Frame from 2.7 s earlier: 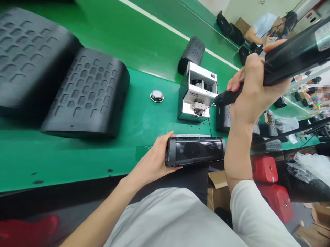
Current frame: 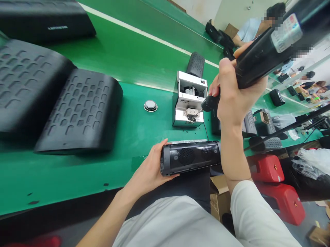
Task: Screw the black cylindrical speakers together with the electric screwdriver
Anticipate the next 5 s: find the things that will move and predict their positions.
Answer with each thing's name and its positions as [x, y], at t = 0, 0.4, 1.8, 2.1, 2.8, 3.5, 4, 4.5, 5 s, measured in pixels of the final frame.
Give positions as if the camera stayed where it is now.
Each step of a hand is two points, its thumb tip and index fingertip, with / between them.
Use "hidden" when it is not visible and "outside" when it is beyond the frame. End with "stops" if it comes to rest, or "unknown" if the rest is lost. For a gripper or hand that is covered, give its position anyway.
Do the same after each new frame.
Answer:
black cylindrical speaker with glossy grille: [191, 157] [191, 157] [182, 158] [185, 156] [192, 153] [193, 156] [199, 155] [192, 156] [191, 157]
black electric screwdriver: [258, 62] [253, 61] [259, 117] [257, 120] [254, 92] [251, 55] [258, 76] [260, 51] [257, 68]
left hand: [176, 171]/[168, 140] [176, 170]/[168, 139] [167, 169]/[162, 141] unknown
right hand: [235, 55]/[232, 57] [222, 49]/[229, 54] [229, 112]/[237, 117] [230, 119]/[239, 123] unknown

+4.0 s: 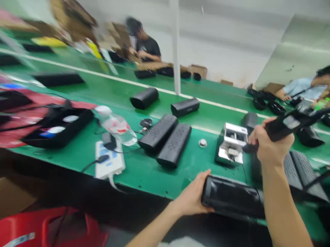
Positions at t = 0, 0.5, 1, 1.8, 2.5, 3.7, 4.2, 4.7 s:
black cylindrical speaker with glossy grille: [233, 197] [226, 194] [225, 195] [222, 198] [226, 195] [227, 190] [227, 189] [223, 190]
black electric screwdriver: [278, 129] [277, 115] [277, 124] [317, 161] [309, 164] [281, 147] [228, 214] [225, 204]
left hand: [210, 212]/[209, 169] [207, 205]/[207, 169] [208, 204]/[207, 169] [206, 204]/[204, 172] [206, 204]/[206, 172] [211, 204]/[209, 167] [215, 205]/[210, 165] [216, 204]/[211, 165]
right hand: [253, 120]/[263, 121] [249, 113]/[260, 117] [252, 118]/[263, 122] [283, 153]/[296, 154] [275, 155]/[287, 159] [260, 126]/[280, 132] [211, 181]/[272, 230] [205, 197]/[223, 195]

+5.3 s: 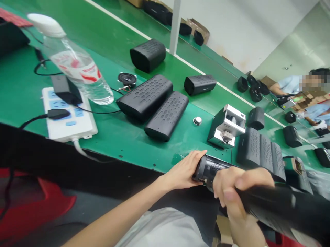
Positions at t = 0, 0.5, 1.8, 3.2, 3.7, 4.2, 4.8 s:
black electric screwdriver: [271, 204] [303, 142] [289, 116] hidden [274, 205] [285, 156] [292, 120]
right hand: [219, 183]/[234, 186] [319, 128]/[318, 139] [280, 102]/[274, 107] unknown

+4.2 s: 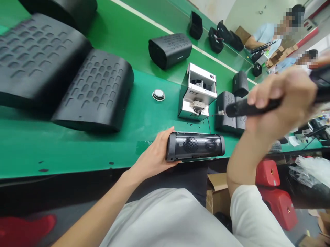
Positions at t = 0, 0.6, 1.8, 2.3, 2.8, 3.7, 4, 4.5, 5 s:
black electric screwdriver: [256, 111] [267, 62] hidden [266, 162] [292, 142] [260, 60] [243, 60] [268, 107] [311, 115]

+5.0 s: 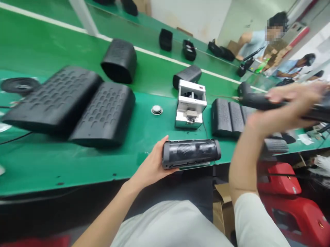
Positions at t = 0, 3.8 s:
black electric screwdriver: [286, 106] [280, 152]
right hand: [311, 65]/[288, 82] [219, 146]/[230, 143]

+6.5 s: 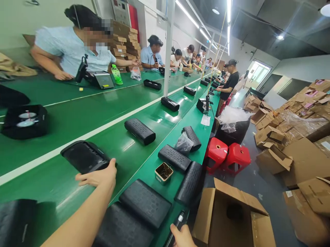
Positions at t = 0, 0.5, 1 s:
black cylindrical speaker with glossy grille: [86, 156] [93, 155] [93, 155]
black electric screwdriver: [176, 228] outside hidden
black dimpled speaker housing: [16, 221] [16, 221] outside
left hand: [118, 151]/[82, 165] [62, 191]/[41, 195] [23, 234]/outside
right hand: [172, 225]/[171, 234] outside [136, 126]/[142, 122]

